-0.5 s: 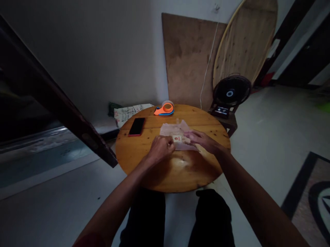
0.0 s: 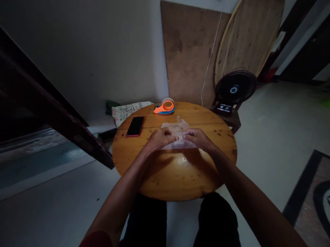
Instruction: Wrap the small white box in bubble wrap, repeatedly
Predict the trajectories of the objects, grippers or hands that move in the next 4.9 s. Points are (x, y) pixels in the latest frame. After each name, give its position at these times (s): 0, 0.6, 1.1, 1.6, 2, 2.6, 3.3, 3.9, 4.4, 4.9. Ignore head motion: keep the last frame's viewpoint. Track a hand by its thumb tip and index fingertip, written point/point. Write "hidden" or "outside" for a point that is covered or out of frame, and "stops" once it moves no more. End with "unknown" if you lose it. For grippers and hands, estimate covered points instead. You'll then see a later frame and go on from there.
small white box: (179, 140) (178, 144) (178, 146) (175, 147) (174, 147) (173, 147) (174, 147) hidden hidden hidden
bubble wrap sheet: (178, 136) (177, 138) (178, 140) (176, 139) (173, 140) (172, 140) (174, 139) (176, 138) (180, 137) (180, 140)
left hand: (176, 137)/(171, 137) (176, 141)/(173, 140) (175, 142)/(173, 140) (176, 142)/(174, 138) (167, 143)/(168, 138) (165, 146)/(160, 143) unknown
right hand: (184, 136)/(186, 140) (182, 142)/(185, 142) (183, 140)/(188, 144) (179, 146)/(177, 146) (178, 148)/(175, 146) (176, 150)/(175, 146) (176, 150)/(176, 147) (175, 150)/(175, 147) (176, 150)/(175, 146) (186, 144)/(182, 143)

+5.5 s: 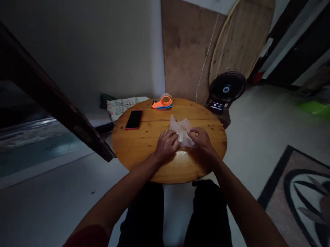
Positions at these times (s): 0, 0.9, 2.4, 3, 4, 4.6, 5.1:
bubble wrap sheet: (182, 133) (178, 132) (174, 131) (176, 131) stops
left hand: (176, 140)/(179, 138) (177, 141)/(180, 138) (174, 140)/(176, 129) (175, 139)/(174, 138) (175, 140)/(175, 125) (175, 140)/(180, 131) (175, 140)/(180, 134)

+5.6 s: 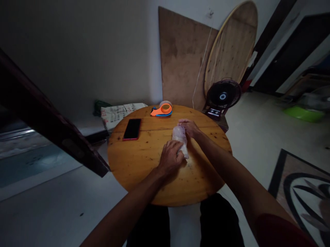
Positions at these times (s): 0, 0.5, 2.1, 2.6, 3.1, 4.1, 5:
bubble wrap sheet: (180, 139) (181, 140) (180, 139) (180, 139) (180, 139) (181, 148) (178, 154)
left hand: (180, 152)/(185, 146) (180, 152)/(185, 145) (180, 153)/(185, 145) (180, 153)/(185, 146) (180, 153)/(185, 146) (179, 150)/(178, 141) (175, 156)/(179, 149)
right hand: (178, 124)/(179, 122) (180, 127)/(181, 125) (179, 133)/(184, 134) (178, 132)/(181, 133) (178, 130)/(182, 131) (184, 145)/(185, 144) (184, 159)/(180, 158)

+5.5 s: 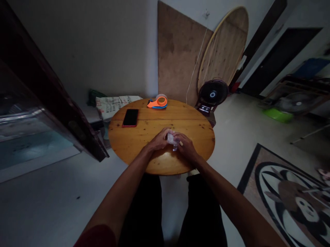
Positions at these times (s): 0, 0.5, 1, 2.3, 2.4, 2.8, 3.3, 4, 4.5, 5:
left hand: (173, 143)/(174, 136) (171, 136)/(172, 136) (171, 136)/(174, 135) (173, 137)/(174, 136) (173, 137)/(173, 136) (172, 134)/(173, 134) (169, 131)/(170, 135) (171, 135)/(171, 132) (171, 137)/(172, 132) (171, 136)/(171, 129)
right hand: (178, 143)/(172, 140) (176, 135)/(175, 135) (171, 140)/(172, 134) (174, 138)/(170, 135) (173, 138)/(170, 135) (172, 138)/(169, 133) (171, 140)/(170, 136) (177, 139)/(176, 136) (176, 136)/(175, 132) (176, 136)/(175, 132)

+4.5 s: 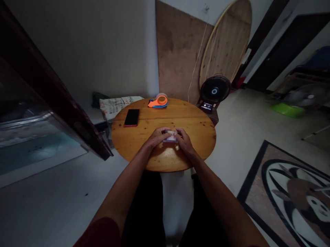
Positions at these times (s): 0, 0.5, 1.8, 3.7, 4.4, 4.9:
left hand: (171, 135)/(172, 130) (171, 134)/(171, 127) (170, 134)/(170, 127) (171, 134)/(169, 123) (170, 132)/(171, 127) (171, 134)/(170, 126)
right hand: (175, 134)/(175, 130) (175, 134)/(175, 130) (177, 133)/(177, 130) (175, 126)/(174, 127) (174, 137)/(172, 134) (174, 139)/(173, 136)

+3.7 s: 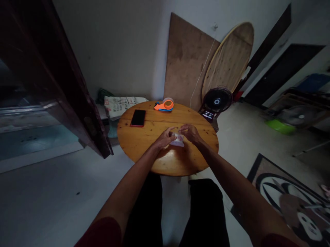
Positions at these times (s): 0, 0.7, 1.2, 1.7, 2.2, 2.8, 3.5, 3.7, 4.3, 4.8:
right hand: (181, 131)/(180, 131) (180, 142)/(178, 139) (180, 144)/(179, 140) (180, 137)/(180, 133) (181, 138)/(181, 134) (182, 139)/(181, 133) (183, 136)/(180, 134) (183, 136)/(180, 134) (181, 138)/(180, 134) (181, 139)/(180, 134)

